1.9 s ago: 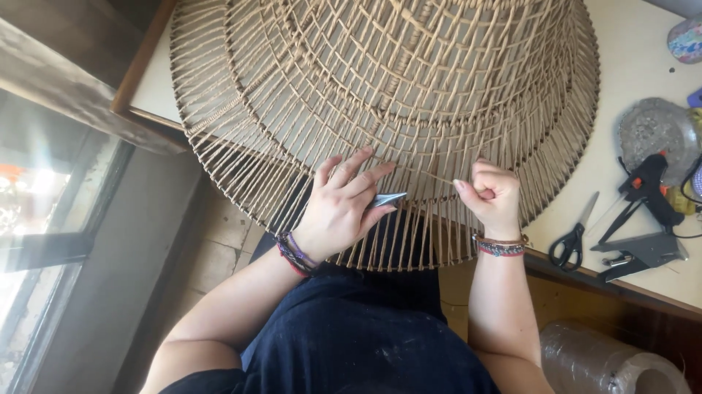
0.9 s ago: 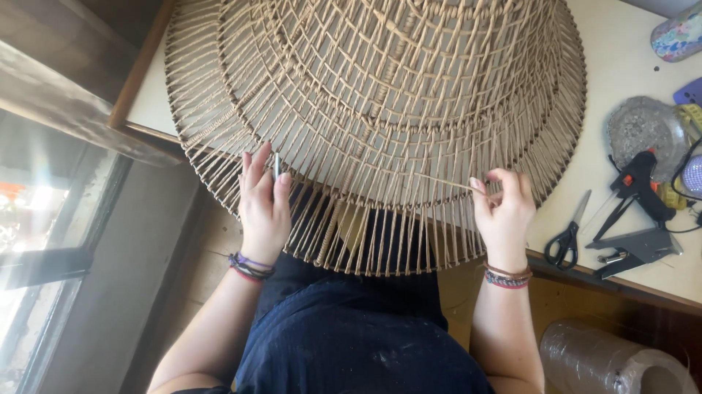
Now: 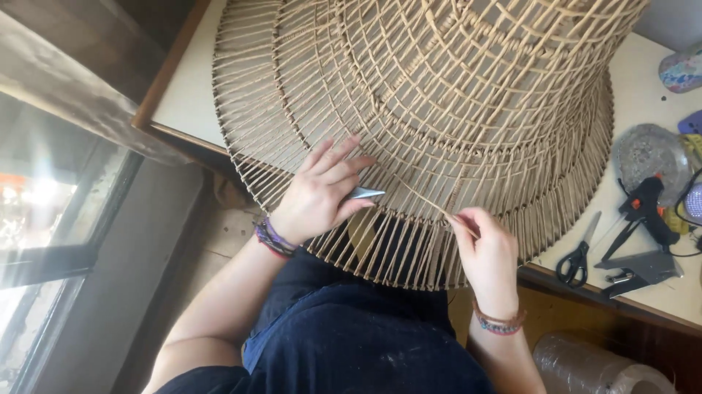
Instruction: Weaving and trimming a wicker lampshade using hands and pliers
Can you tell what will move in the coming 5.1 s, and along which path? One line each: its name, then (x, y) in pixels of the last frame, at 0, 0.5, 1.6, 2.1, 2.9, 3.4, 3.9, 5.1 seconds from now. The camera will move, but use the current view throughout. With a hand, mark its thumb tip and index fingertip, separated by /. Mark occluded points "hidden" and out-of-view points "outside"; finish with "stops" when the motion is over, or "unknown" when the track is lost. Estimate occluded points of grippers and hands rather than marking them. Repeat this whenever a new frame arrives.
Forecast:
yellow and black needle-nose pliers: (360, 194) (361, 192) (368, 214) (421, 281) (392, 287) (340, 223) hidden (406, 247)
long wicker strand: (428, 202) (421, 194) (479, 220) (440, 279) (409, 285) (396, 238) (397, 227) (299, 235)
left hand: (379, 206)/(359, 187) (376, 201)/(357, 187) (383, 226)/(363, 213) (432, 294)/(416, 292) (404, 300)/(382, 290) (348, 232)/(334, 231) (319, 211)/(291, 222) (376, 212)/(392, 213)
right hand: (451, 220)/(456, 220) (442, 203)/(455, 226) (529, 235)/(521, 241) (443, 273)/(444, 271) (404, 282)/(406, 278) (446, 268)/(445, 256) (471, 261)/(474, 252) (403, 283)/(391, 280)

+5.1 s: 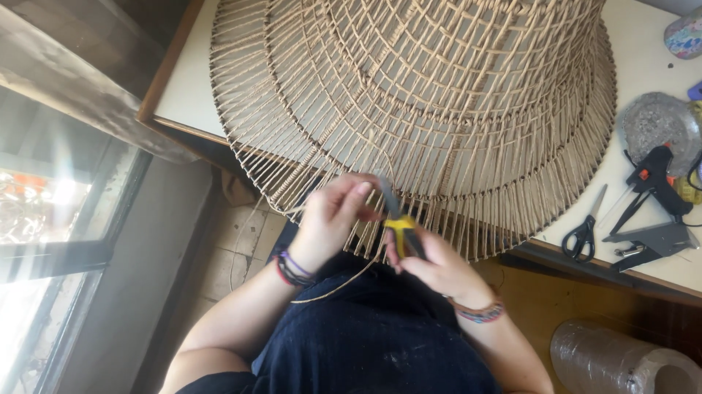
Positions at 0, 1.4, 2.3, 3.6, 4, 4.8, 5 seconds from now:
woven wicker lampshade: (417, 98) (417, 98) (411, 106) (423, 103) (427, 102) (434, 102) (433, 103)
yellow and black needle-nose pliers: (399, 222) (401, 212) (445, 243) (450, 230) (453, 221) (475, 222) (475, 217)
long wicker strand: (291, 210) (289, 178) (410, 189) (334, 175) (423, 184) (363, 176) (359, 175)
left hand: (365, 185)/(381, 186) (357, 182)/(354, 182) (404, 190)/(397, 197) (420, 185)/(409, 191) (423, 192)/(414, 171) (447, 183)/(436, 189) (450, 187)/(436, 190)
right hand: (398, 258)/(385, 254) (415, 257)/(387, 234) (448, 278)/(435, 247) (458, 269)/(437, 251) (460, 249)/(457, 235) (487, 256)/(464, 233) (488, 250)/(464, 232)

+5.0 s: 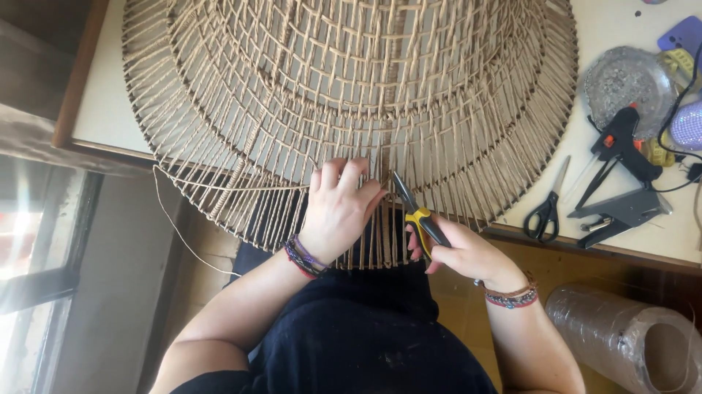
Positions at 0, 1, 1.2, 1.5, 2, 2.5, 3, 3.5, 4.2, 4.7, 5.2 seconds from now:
woven wicker lampshade: (351, 98) (349, 94) (348, 98) (345, 95) (337, 104) (329, 107) (327, 104) (324, 114) (339, 106) stops
yellow and black needle-nose pliers: (418, 216) (454, 215) (408, 237) (395, 226) (353, 235) (341, 226) (338, 217) (397, 244) (372, 240) (369, 243) (378, 246)
long wicker strand: (280, 188) (404, 184) (358, 206) (352, 189) (304, 188) (289, 185) (294, 182) (339, 195) (336, 222) (327, 206) (324, 195)
left hand: (382, 189)/(368, 194) (308, 188)/(240, 118) (241, 153)/(210, 86) (334, 219)/(341, 188) (307, 198)/(299, 201) (291, 190)/(283, 201) (295, 187)/(286, 201) (285, 191)/(283, 178) (337, 215)/(334, 212) (324, 197)/(316, 200) (336, 205)/(321, 206)
right hand: (432, 250)/(408, 232) (446, 244)/(453, 221) (410, 265)/(405, 245) (401, 253)/(395, 238) (368, 276)/(344, 257) (355, 268)/(328, 244) (354, 260)/(326, 236) (408, 268)/(411, 246) (382, 279)/(359, 264) (382, 282)/(357, 267) (389, 287)/(365, 270)

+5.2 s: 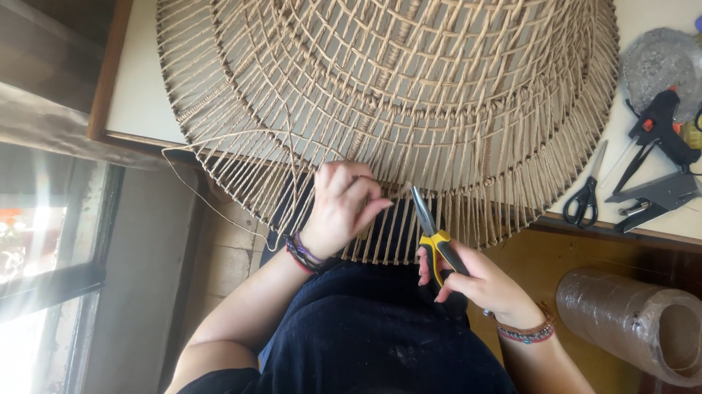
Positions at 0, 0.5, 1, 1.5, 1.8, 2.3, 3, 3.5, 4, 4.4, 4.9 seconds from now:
woven wicker lampshade: (389, 95) (387, 93) (384, 94) (388, 95) (396, 98) (401, 98) (400, 106) (392, 94) (383, 88) stops
yellow and black needle-nose pliers: (433, 239) (419, 229) (434, 218) (453, 238) (440, 225) (445, 208) (449, 242) (383, 227) (393, 216) stops
long wicker strand: (386, 188) (380, 185) (394, 182) (422, 195) (410, 186) (415, 184) (469, 188) (424, 177) (436, 175) (468, 183) (436, 177)
left hand: (390, 198)/(373, 200) (378, 195)/(360, 195) (385, 196)/(363, 183) (418, 199)/(408, 190) (405, 183)/(397, 190) (413, 194)/(397, 184) (451, 242)/(457, 231) (392, 234)/(381, 221) (399, 222)/(384, 211) (403, 217)/(384, 213) (402, 215)/(384, 213)
right hand: (447, 280)/(421, 264) (436, 271)/(404, 249) (450, 245)/(444, 227) (460, 271)/(448, 258) (455, 261)/(427, 239) (469, 235)/(455, 235) (457, 257)/(458, 230) (423, 187)/(438, 186) (456, 177)/(462, 190) (511, 189)/(521, 187) (458, 185)/(468, 178)

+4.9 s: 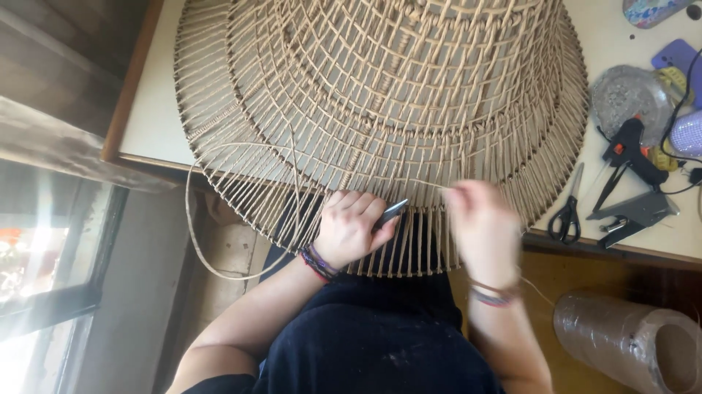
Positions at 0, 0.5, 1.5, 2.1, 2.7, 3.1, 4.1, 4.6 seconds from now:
yellow and black needle-nose pliers: (387, 216) (386, 217) (382, 213) (381, 210) (348, 199) (269, 184) (270, 184) (281, 193)
long wicker strand: (428, 184) (411, 183) (459, 185) (456, 188) (417, 186) (425, 186) (434, 186) (435, 184)
left hand: (396, 217)/(379, 216) (394, 220)/(379, 215) (392, 217)/(376, 212) (391, 215)/(376, 209) (360, 209)/(361, 203) (261, 158)/(276, 182) (256, 154)/(277, 179) (269, 168)/(288, 190)
right hand: (447, 192)/(457, 186) (409, 186)/(416, 187) (502, 189)/(508, 194) (501, 195)/(501, 209) (440, 186)/(463, 201) (454, 186)/(478, 213) (467, 186)/(487, 212) (465, 180)/(481, 209)

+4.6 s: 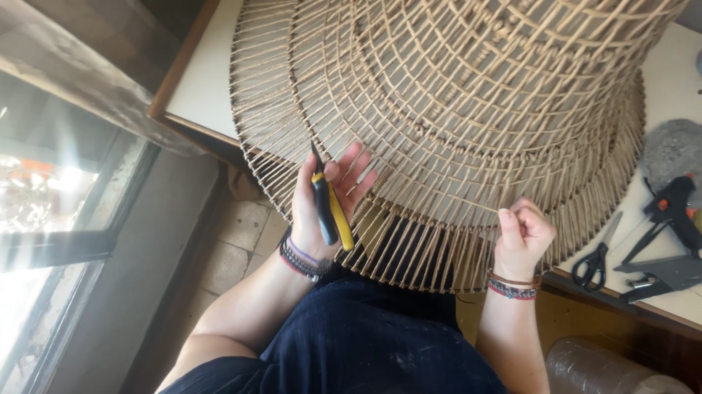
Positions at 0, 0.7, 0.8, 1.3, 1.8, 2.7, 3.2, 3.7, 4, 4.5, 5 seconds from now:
woven wicker lampshade: (446, 118) (443, 123) (442, 119) (428, 111) (419, 110) stops
yellow and black needle-nose pliers: (320, 183) (332, 202) (327, 202) (305, 143) (341, 199) (363, 220) (438, 255) (527, 287) (526, 248) (491, 246) (558, 289)
long wicker strand: (472, 204) (477, 203) (483, 204) (460, 208) (465, 269) (435, 222) (485, 271) (567, 233) (582, 288) (594, 299) (598, 278)
left hand: (313, 156)/(329, 182) (326, 169)/(341, 196) (318, 167)/(345, 164) (312, 125)/(313, 125) (345, 210)/(356, 202) (370, 232)/(354, 238) (449, 267)/(427, 272) (541, 301)/(510, 295) (555, 251)/(521, 238) (504, 260)/(472, 265) (576, 298)/(539, 302)
right hand: (504, 206)/(514, 238) (508, 200)/(506, 229) (515, 210)/(527, 211) (494, 214)/(514, 216) (512, 281)/(506, 278) (498, 260)/(499, 257) (513, 289)/(517, 291) (558, 310)/(562, 311) (593, 320)/(597, 328) (654, 342)/(650, 345) (635, 283)/(631, 284)

